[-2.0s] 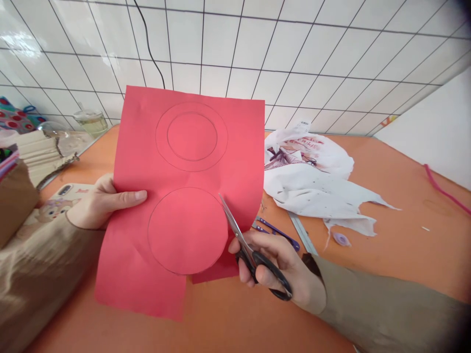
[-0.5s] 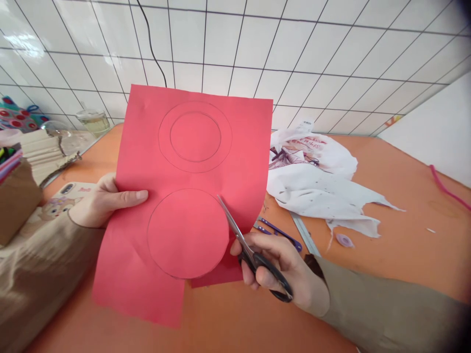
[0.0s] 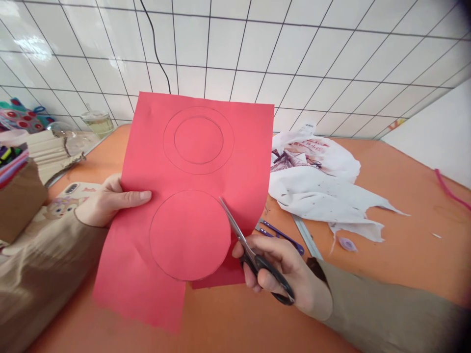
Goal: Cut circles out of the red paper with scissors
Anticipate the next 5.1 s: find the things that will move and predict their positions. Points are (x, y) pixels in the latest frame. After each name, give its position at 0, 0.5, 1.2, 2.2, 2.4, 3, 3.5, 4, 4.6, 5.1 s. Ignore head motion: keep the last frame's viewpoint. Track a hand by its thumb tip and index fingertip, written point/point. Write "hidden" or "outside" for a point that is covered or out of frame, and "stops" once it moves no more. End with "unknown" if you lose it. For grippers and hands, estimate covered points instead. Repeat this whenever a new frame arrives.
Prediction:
red paper sheet with drawn circles: (188, 200) (186, 201) (184, 204) (180, 206) (180, 206) (184, 208) stops
right hand: (258, 276)/(237, 260) (258, 276)/(237, 262) (257, 280)/(237, 265) (255, 285)/(236, 270) stops

